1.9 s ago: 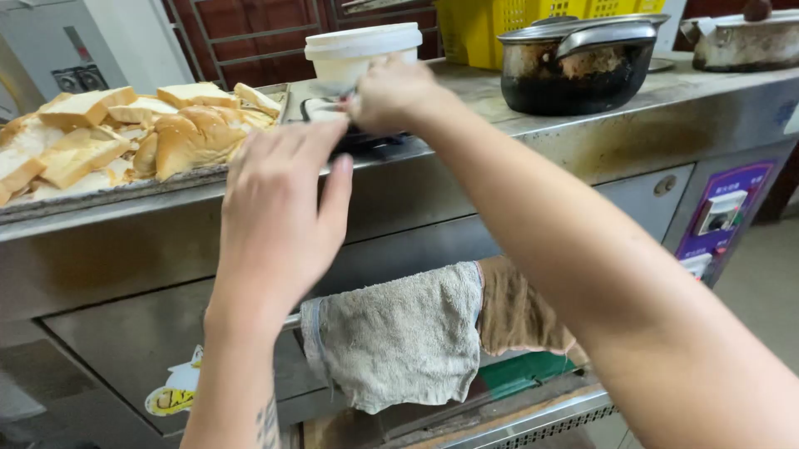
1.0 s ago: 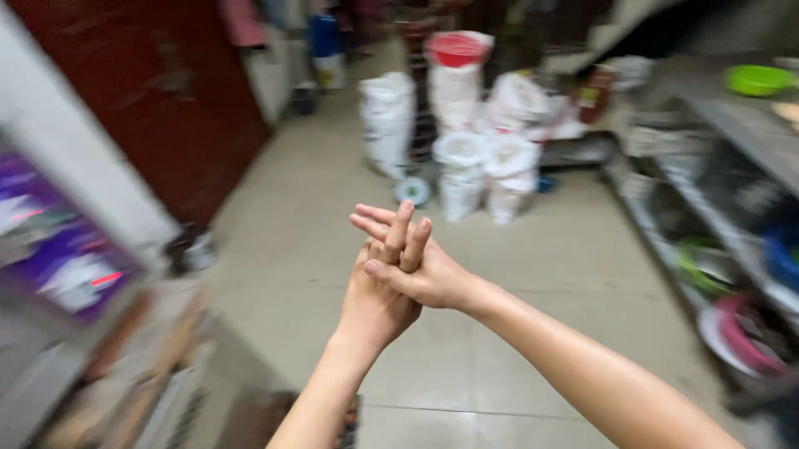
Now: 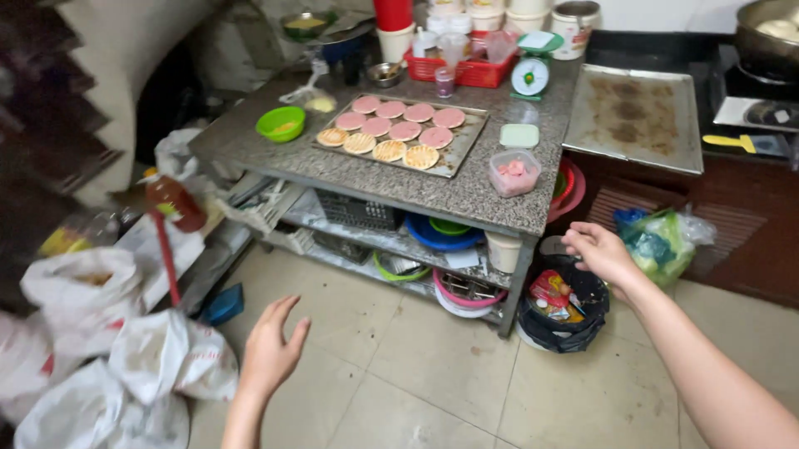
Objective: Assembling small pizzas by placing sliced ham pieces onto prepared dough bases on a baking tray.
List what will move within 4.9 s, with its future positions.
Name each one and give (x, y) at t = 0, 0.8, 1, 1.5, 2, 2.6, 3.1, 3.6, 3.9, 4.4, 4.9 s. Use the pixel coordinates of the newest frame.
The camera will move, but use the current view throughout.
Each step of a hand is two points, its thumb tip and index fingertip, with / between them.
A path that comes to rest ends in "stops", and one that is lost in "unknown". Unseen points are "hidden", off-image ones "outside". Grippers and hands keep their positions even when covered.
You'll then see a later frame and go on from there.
handful of pink ham slices: hidden hidden hidden (523, 173) (526, 160) (522, 143) (453, 107) (385, 88) (357, 98) (333, 110) (342, 115)
left hand: (305, 324)/(295, 300) (374, 114)/(377, 106) (386, 102)/(392, 95) (392, 101)/(399, 99) (398, 107)/(405, 105) (410, 112)/(416, 110) (419, 93)/(426, 88) (375, 92)/(371, 96) (339, 83)/(339, 88) (325, 96)/(327, 101) (306, 125)/(310, 127)
right hand: (573, 235)/(569, 228) (532, 166)/(542, 166) (523, 166)/(527, 167) (509, 174)/(528, 179) (529, 155)/(531, 157) (523, 130)/(524, 141) (461, 101)/(456, 105) (392, 83)/(390, 85) (363, 91)/(361, 93) (333, 103)/(335, 106) (344, 108)/(344, 112)

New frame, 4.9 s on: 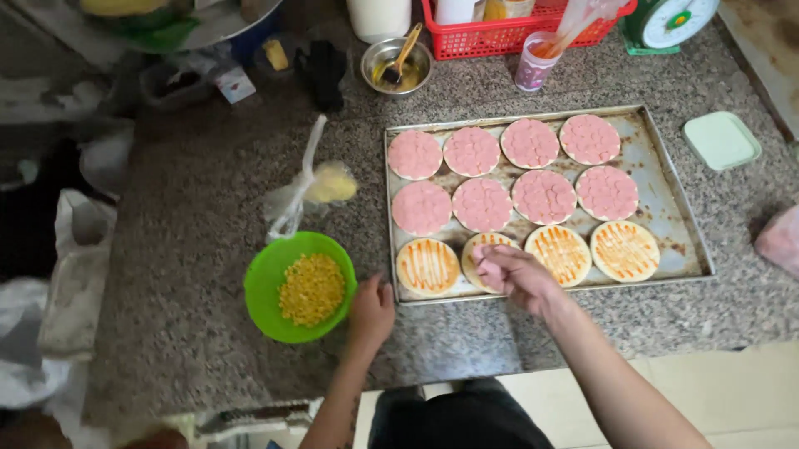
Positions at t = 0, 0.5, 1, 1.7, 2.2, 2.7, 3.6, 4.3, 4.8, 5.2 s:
handful of pink ham slices: (488, 263) (482, 263) (460, 255) (452, 247) (454, 235) (454, 237) (443, 243) (442, 245) (456, 238) (455, 241)
left hand: (387, 288)/(382, 278) (394, 257)/(400, 250) (392, 229)/(393, 222) (405, 223)/(400, 229) (416, 225)/(411, 228) (413, 227)/(406, 227) (436, 229)/(438, 222) (431, 236)/(429, 235) (423, 236)/(417, 243) (417, 240)/(410, 243)
right hand: (485, 250)/(482, 253) (482, 243)/(481, 250) (460, 244)/(458, 247) (447, 229)/(446, 236) (454, 222)/(449, 226) (452, 221)/(449, 227) (443, 220)/(440, 229) (442, 225)/(444, 232) (459, 225)/(457, 234) (458, 227)/(454, 235)

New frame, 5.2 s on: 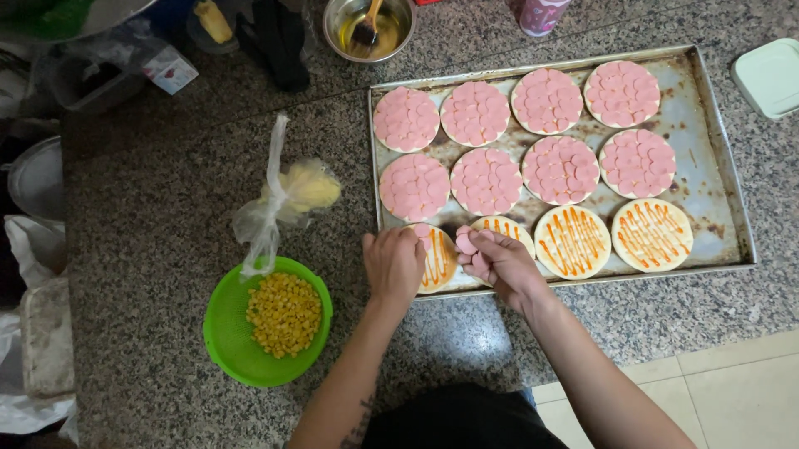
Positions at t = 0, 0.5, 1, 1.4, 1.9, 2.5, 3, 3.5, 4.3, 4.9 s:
handful of pink ham slices: (469, 247) (461, 256) (468, 251) (473, 252) (471, 254) (459, 275) (474, 250) (474, 257) (459, 270) (473, 264)
left hand: (422, 243)/(415, 247) (450, 249)/(450, 242) (412, 245)/(405, 249) (427, 258)/(419, 262) (423, 260)/(413, 262) (446, 258)/(443, 257) (429, 271)/(423, 279) (423, 270)/(415, 273) (443, 277)/(436, 274) (434, 284)/(431, 285)
right hand: (471, 231)/(467, 239) (460, 240)/(458, 246) (469, 234)/(467, 246) (474, 237)/(473, 247) (472, 239)/(469, 248) (447, 250)/(446, 257) (480, 233)/(474, 239) (482, 233)/(474, 241) (459, 244)/(455, 255) (474, 243)/(468, 252)

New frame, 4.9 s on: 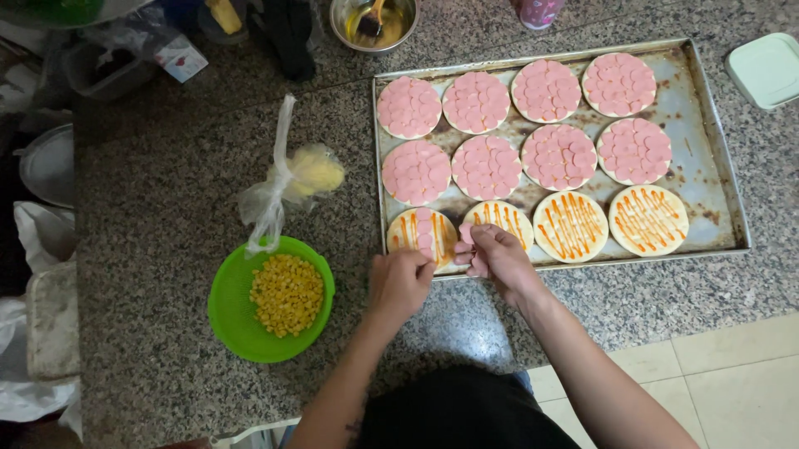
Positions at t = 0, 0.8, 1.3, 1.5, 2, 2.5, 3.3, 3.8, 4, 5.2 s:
handful of pink ham slices: (472, 247) (472, 248) (473, 249) (472, 249) (472, 248) (472, 249) (461, 251) (473, 257) (452, 249) (458, 225)
left hand: (434, 267)/(431, 269) (425, 264)/(412, 278) (429, 276)/(426, 272) (432, 270)/(425, 269) (432, 268)/(429, 264) (422, 267)/(427, 265) (451, 242)/(458, 225) (451, 252)/(448, 256) (430, 252)/(424, 252) (395, 214)/(387, 222)
right hand: (474, 226)/(467, 235) (475, 227)/(468, 234) (474, 229)/(467, 236) (475, 229)/(468, 237) (475, 228)/(468, 236) (475, 229)/(468, 236) (463, 245)/(458, 243) (464, 246)/(458, 248) (454, 237)/(446, 238) (455, 215)/(451, 215)

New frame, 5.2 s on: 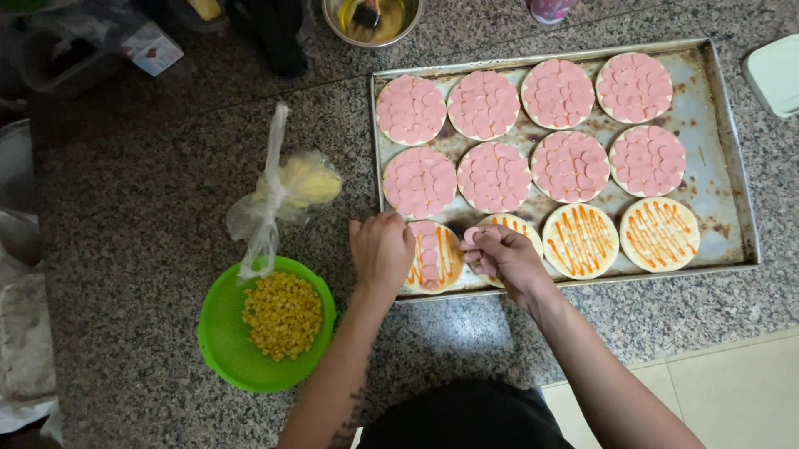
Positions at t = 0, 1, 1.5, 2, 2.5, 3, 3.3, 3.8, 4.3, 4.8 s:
handful of pink ham slices: (478, 244) (454, 252) (453, 249) (446, 252) (450, 271) (439, 273) (444, 266) (443, 268) (444, 261) (456, 261)
left hand: (408, 230)/(399, 237) (385, 239)/(380, 248) (395, 243)/(387, 250) (416, 241)/(412, 243) (429, 256)/(429, 252) (424, 265)/(425, 259) (432, 269)/(432, 262) (438, 274)/(432, 273) (404, 266)/(400, 270) (396, 261)/(391, 261)
right hand: (475, 234)/(470, 233) (452, 235)/(445, 243) (450, 243)/(442, 239) (448, 236)/(439, 240) (442, 248)/(437, 253) (432, 266)/(428, 262) (436, 262)/(435, 255) (438, 257)/(436, 253) (444, 251)/(441, 250) (451, 247)/(454, 252)

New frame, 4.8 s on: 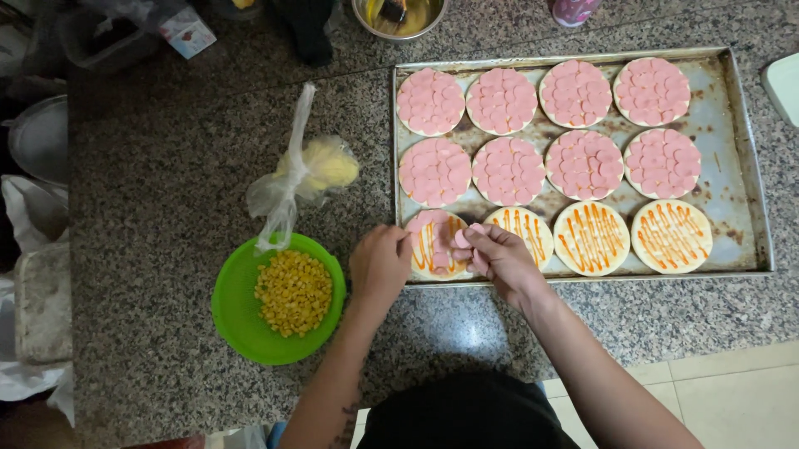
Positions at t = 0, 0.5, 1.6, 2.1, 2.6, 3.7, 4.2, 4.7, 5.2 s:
handful of pink ham slices: (468, 243) (461, 246) (459, 243) (457, 249) (448, 252) (466, 249) (461, 253) (455, 258) (452, 270)
left hand: (409, 241)/(404, 242) (402, 237)/(394, 254) (411, 255)/(408, 258) (404, 251)/(399, 266) (433, 247)/(431, 244) (419, 264)/(414, 268) (413, 262)/(407, 265) (420, 254)/(411, 260) (428, 262)/(423, 266)
right hand: (464, 228)/(466, 234) (461, 231)/(462, 239) (456, 246)/(454, 236) (456, 236)/(449, 238) (446, 240)/(439, 239) (470, 231)/(466, 239) (467, 234)/(459, 245) (458, 258)/(449, 261) (446, 276)/(440, 270)

